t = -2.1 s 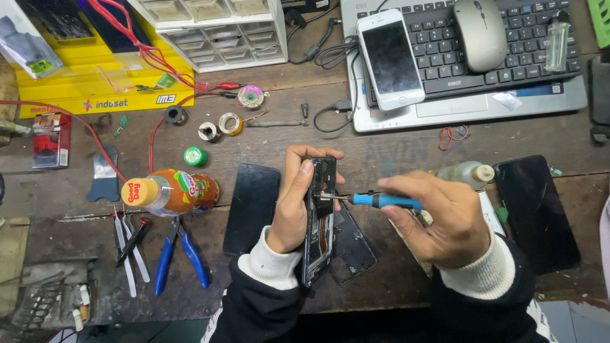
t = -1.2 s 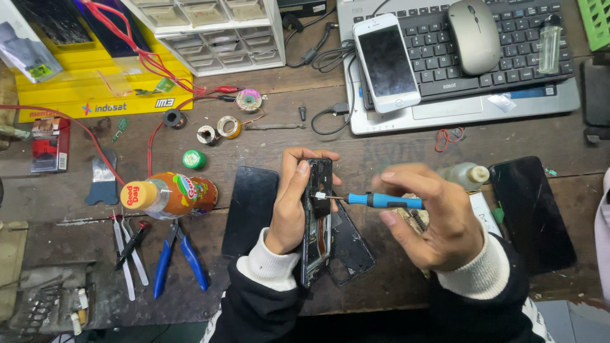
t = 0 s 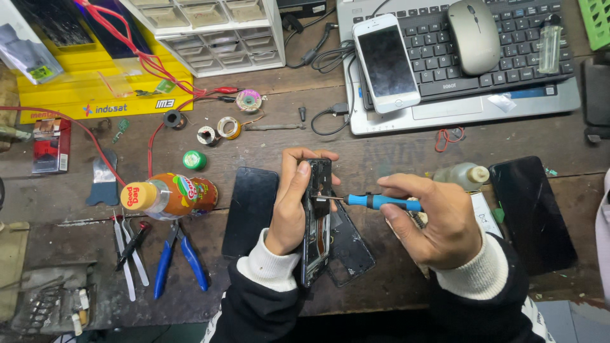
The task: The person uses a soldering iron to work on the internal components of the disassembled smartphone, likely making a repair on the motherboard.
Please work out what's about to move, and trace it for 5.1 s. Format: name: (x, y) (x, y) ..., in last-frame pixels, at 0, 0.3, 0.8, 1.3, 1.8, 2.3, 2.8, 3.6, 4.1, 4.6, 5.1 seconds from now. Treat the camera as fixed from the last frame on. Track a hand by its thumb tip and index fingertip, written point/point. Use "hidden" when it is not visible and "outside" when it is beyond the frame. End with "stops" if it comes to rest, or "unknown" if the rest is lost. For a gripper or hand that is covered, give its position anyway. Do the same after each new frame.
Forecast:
disassembled black smartphone: (317, 221) (317, 221) (316, 220) (289, 206) (286, 208) (297, 221) (314, 239) (315, 237) stops
blue-handled screwdriver tool: (374, 201) (373, 200) (373, 200) (395, 194) (379, 220) (413, 180) (410, 170) (405, 167) stops
left hand: (302, 165)/(314, 159) (303, 164)/(313, 159) (303, 165)/(315, 159) (246, 157)/(265, 147) (239, 160)/(260, 148) (276, 167)/(301, 131) (311, 196)/(345, 142) (312, 192)/(341, 141) (311, 189)/(338, 137) (307, 188)/(342, 144) (311, 190)/(340, 142)
right hand: (383, 206)/(380, 181) (381, 205)/(379, 177) (378, 208)/(374, 185) (391, 197)/(393, 190) (379, 223)/(373, 213) (419, 180)/(418, 174) (412, 171)/(419, 163) (403, 171)/(411, 162) stops

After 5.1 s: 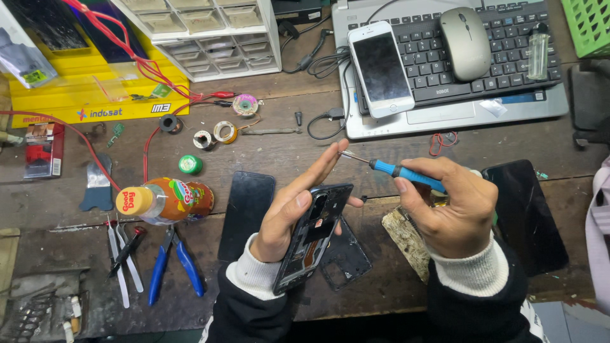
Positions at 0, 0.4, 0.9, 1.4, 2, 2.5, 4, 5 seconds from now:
blue-handled screwdriver tool: (399, 171) (399, 172) (397, 172) (398, 172) (408, 167) (391, 188) (385, 187) (384, 188)
left hand: (308, 194)/(336, 147) (303, 193)/(336, 146) (303, 191)/(334, 146) (303, 191)/(335, 147) (303, 181)/(322, 144) (308, 172)/(335, 178) (311, 177)/(332, 178) (314, 176)/(334, 176)
right hand: (399, 174)/(408, 166) (398, 176)/(407, 167) (396, 177)/(404, 169) (396, 176)/(405, 169) (418, 175)/(424, 163) (399, 192)/(404, 185) (394, 193)/(399, 166) (388, 188)/(386, 179)

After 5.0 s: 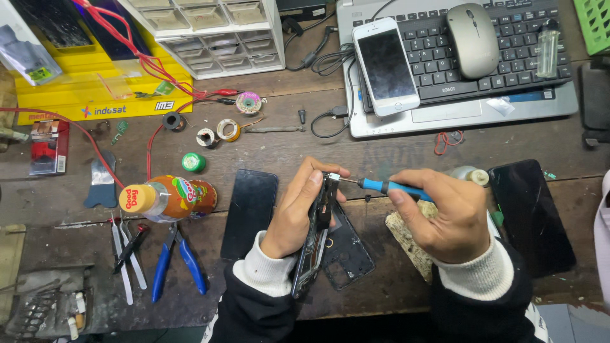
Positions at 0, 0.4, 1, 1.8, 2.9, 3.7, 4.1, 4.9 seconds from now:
disassembled black smartphone: (316, 233) (317, 234) (316, 235) (316, 235) (317, 233) (311, 231) (292, 210) (305, 216)
blue-handled screwdriver tool: (389, 188) (387, 187) (387, 187) (389, 188) (402, 175) (410, 178) (401, 186) (384, 197)
left hand: (317, 175)/(338, 176) (313, 174)/(333, 175) (315, 176)/(335, 176) (316, 177)/(335, 178) (310, 189)/(340, 154) (291, 176)/(320, 141) (242, 164)/(289, 137) (269, 172)/(313, 150)
right hand: (392, 188)/(391, 179) (390, 190)/(387, 180) (390, 189)/(385, 177) (389, 187)/(385, 179) (399, 178)/(399, 168) (412, 184)/(419, 170) (411, 196)/(427, 181) (397, 202)/(405, 197)

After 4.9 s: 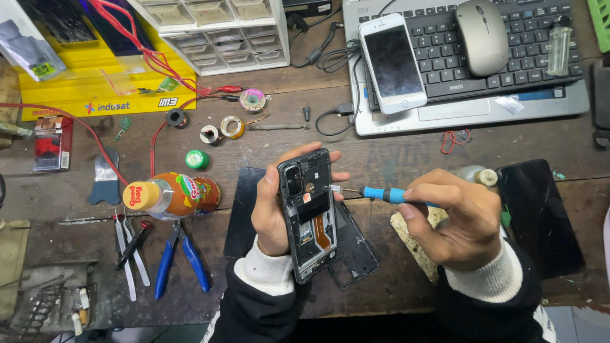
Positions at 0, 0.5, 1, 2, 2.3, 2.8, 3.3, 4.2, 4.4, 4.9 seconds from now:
blue-handled screwdriver tool: (390, 195) (383, 194) (384, 192) (383, 194) (384, 193) (384, 195) (387, 195) (386, 195) (386, 194) (405, 180)
left hand: (273, 169)/(318, 148) (285, 170)/(318, 149) (287, 171)/(320, 147) (290, 170)/(322, 149) stops
right hand: (403, 201)/(411, 196) (393, 196)/(397, 185) (394, 196)/(395, 171) (390, 196)/(387, 177) (387, 197)/(387, 174) (388, 196)/(385, 180) (388, 197)/(385, 183) (383, 197)/(382, 181) (385, 196)/(383, 183) (401, 184)/(404, 172)

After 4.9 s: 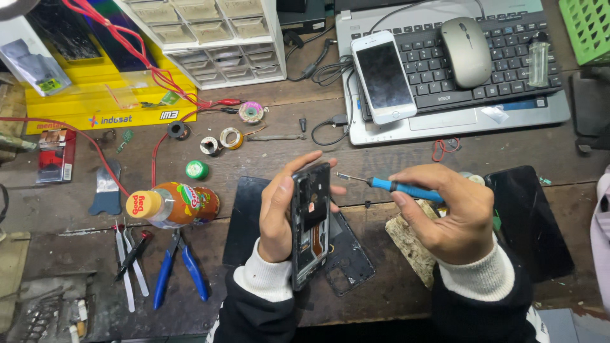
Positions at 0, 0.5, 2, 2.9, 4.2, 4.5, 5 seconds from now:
disassembled black smartphone: (311, 225) (322, 235) (320, 236) (320, 236) (320, 235) (320, 235) (312, 233)
left hand: (289, 182)/(320, 154) (318, 200)/(345, 163) (314, 204)/(337, 155) (321, 205)/(345, 163) (318, 200)/(338, 160) (320, 200)/(339, 160) (288, 180)/(323, 171)
right hand: (393, 191)/(396, 179) (400, 182)/(402, 174) (400, 183)/(406, 177) (392, 188)/(396, 188) (403, 186)/(408, 177) (403, 184)/(409, 177) (401, 195)/(408, 190)

